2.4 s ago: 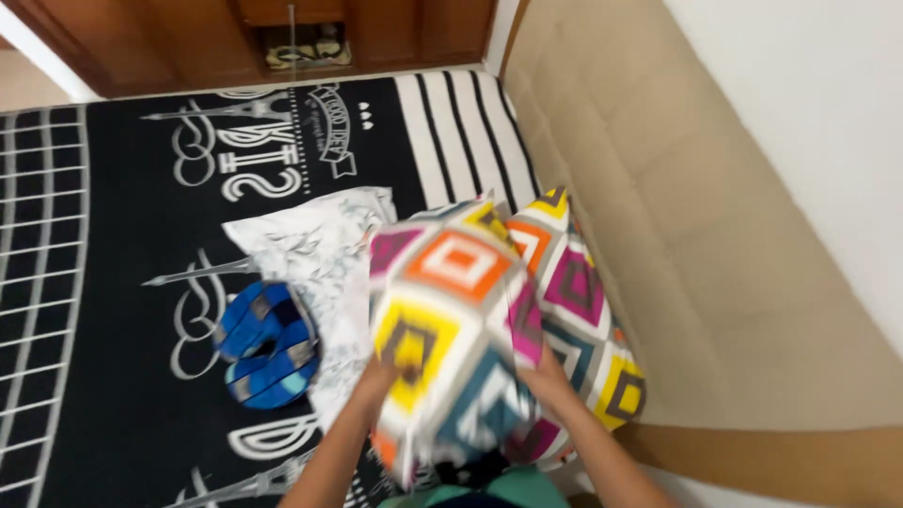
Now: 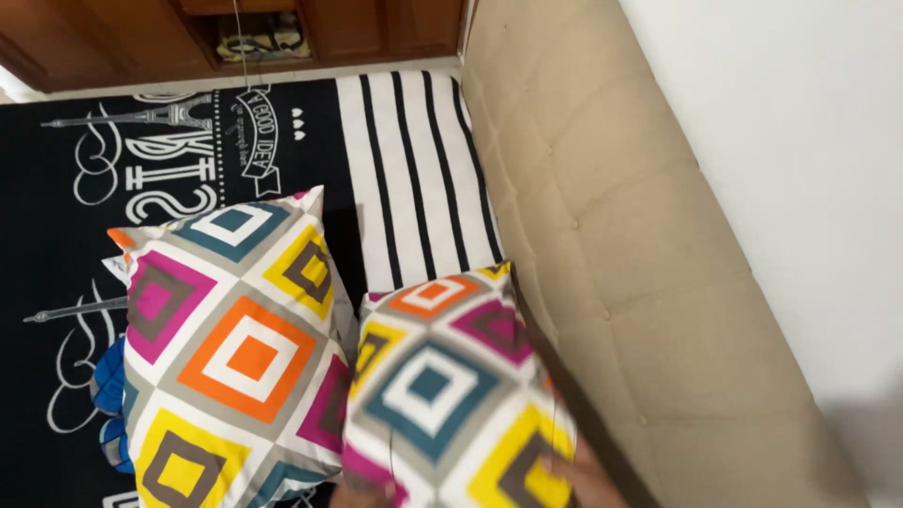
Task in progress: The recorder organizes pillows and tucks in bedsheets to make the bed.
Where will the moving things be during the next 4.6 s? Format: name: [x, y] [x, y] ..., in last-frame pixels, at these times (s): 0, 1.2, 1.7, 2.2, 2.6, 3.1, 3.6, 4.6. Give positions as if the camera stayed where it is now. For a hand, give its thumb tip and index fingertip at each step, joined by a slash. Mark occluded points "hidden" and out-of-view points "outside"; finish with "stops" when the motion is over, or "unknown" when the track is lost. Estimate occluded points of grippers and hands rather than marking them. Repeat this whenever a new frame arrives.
colorful diamond-pattern pillow: [233, 360] [196, 357] [214, 370] [227, 350] [419, 288] [494, 377] [502, 381] [473, 348]
colorful diamond-pattern pillow: [451, 395] [420, 135] stops
left hand: outside/[377, 472] [312, 308]/[284, 279] [91, 427]/[123, 432] [153, 367]/[167, 367] [349, 316]/[348, 307] [443, 425]/[438, 411] [437, 413]/[429, 402] [476, 408]/[456, 370]
right hand: [546, 459]/[542, 428] [481, 322]/[481, 295] [258, 368]/[309, 353] [279, 341]/[298, 328] [487, 287]/[485, 270] [563, 394]/[559, 372] [571, 377]/[575, 359] [501, 410]/[506, 364]

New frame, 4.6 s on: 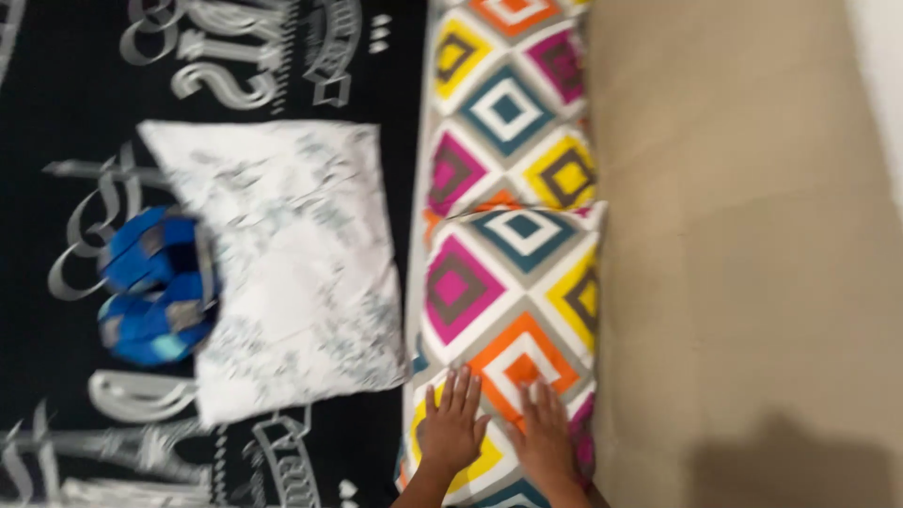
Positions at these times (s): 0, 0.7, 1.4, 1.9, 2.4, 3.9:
white floral pillow: [289, 268] [258, 284] [355, 245] [384, 243] stops
blue checkered neck pillow: [155, 286] [155, 286] [155, 286] [155, 286] [134, 301] [568, 220]
left hand: [485, 419]/[475, 378] [215, 342]/[193, 336] [350, 319]/[321, 290] [332, 354]/[337, 356] [171, 345]/[138, 304] [528, 336]/[526, 281]
right hand: [508, 426]/[525, 384] [322, 328]/[369, 320] [413, 288]/[440, 276] [415, 311]/[463, 285] [395, 377]/[401, 336] [571, 276]/[584, 238]

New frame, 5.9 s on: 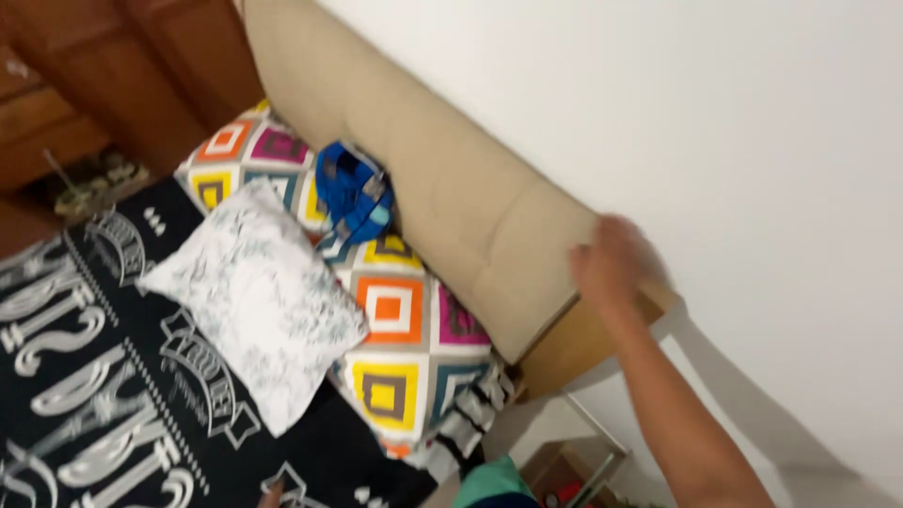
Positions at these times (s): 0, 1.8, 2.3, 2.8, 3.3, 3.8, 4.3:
left hand: [299, 507]/[287, 485] [296, 447]/[284, 434] unknown
right hand: [574, 248]/[605, 218] [587, 184]/[606, 158] [497, 257]/[478, 242] [375, 369]/[356, 355] outside outside outside

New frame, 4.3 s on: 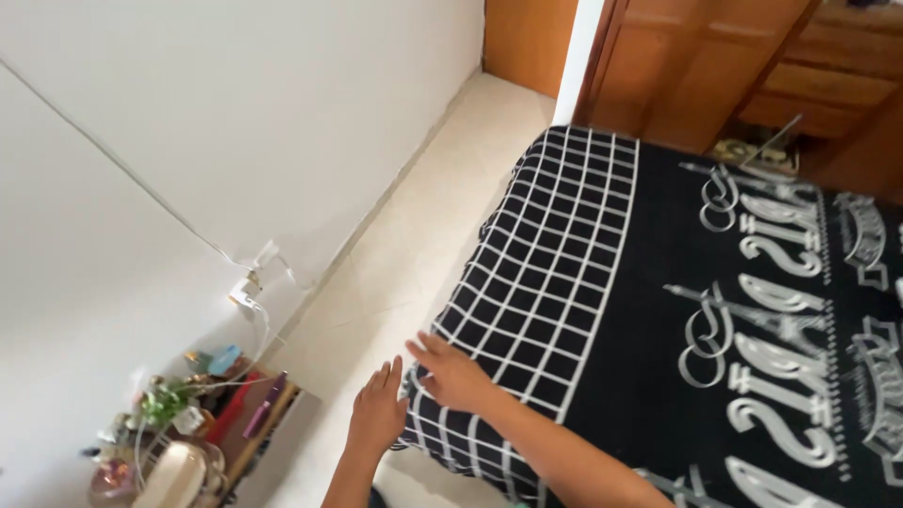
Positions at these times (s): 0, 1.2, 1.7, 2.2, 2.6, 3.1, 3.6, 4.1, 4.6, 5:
black and white Paris blanket: [705, 325] [705, 325] [705, 325] [705, 325] [705, 325] [705, 325] [595, 189] [603, 200] [643, 479] [643, 479]
left hand: [404, 404]/[395, 359] [368, 174]/[380, 152] [402, 114]/[417, 98] [456, 80]/[475, 73] [486, 68]/[500, 68] [497, 88]/[502, 94] [522, 155]/[528, 157] [519, 151]/[519, 152] [513, 98]/[523, 105] [594, 62]/[609, 64]
right hand: [425, 384]/[409, 345] [377, 168]/[382, 144] [418, 109]/[429, 92] [462, 78]/[478, 66] [487, 67]/[502, 58] [493, 97]/[507, 101] [517, 169]/[507, 173] [514, 162]/[509, 166] [493, 138]/[498, 147] [584, 67]/[593, 76]

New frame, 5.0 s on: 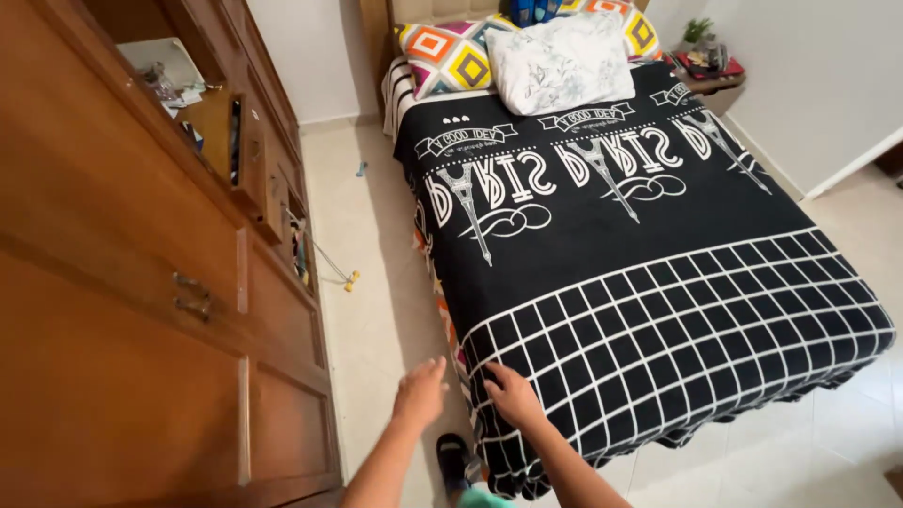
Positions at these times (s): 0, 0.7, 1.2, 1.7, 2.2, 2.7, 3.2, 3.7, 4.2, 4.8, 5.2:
left hand: [443, 384]/[442, 357] [401, 218]/[402, 196] [387, 118]/[391, 101] [374, 26]/[375, 10] [371, 3]/outside [383, 6]/[388, 3] outside outside outside outside outside
right hand: [488, 384]/[491, 365] [442, 199]/[446, 188] [431, 107]/[438, 102] [412, 16]/[417, 9] outside [425, 5]/[435, 4] outside outside outside outside outside

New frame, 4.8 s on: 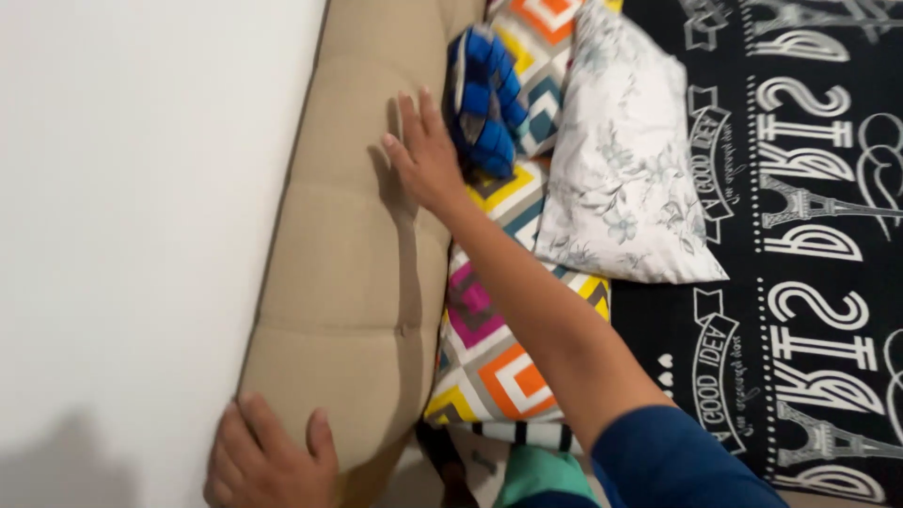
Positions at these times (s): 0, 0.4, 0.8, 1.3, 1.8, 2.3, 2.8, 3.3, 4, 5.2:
black and white Paris blanket: [804, 268] [804, 268] [804, 268] [804, 268] [395, 343] [383, 304] [422, 293] [445, 289] [442, 282] [461, 278]
left hand: [323, 408]/[248, 396] [296, 371]/[250, 357] [423, 395]/[419, 381] [390, 374]/[375, 352] [346, 306]/[342, 301] [333, 295]/[332, 297] [409, 314]/[396, 299] [392, 304]/[391, 291] [388, 320]/[386, 303] [398, 247]/[388, 236]
right hand: [382, 152]/[398, 104] [418, 446]/[403, 384] [525, 360]/[519, 322] [421, 364]/[397, 345] [351, 311]/[343, 296] [336, 283]/[332, 279] [423, 350]/[401, 334] [429, 319]/[427, 295] [410, 307]/[410, 282] [409, 316]/[399, 295]

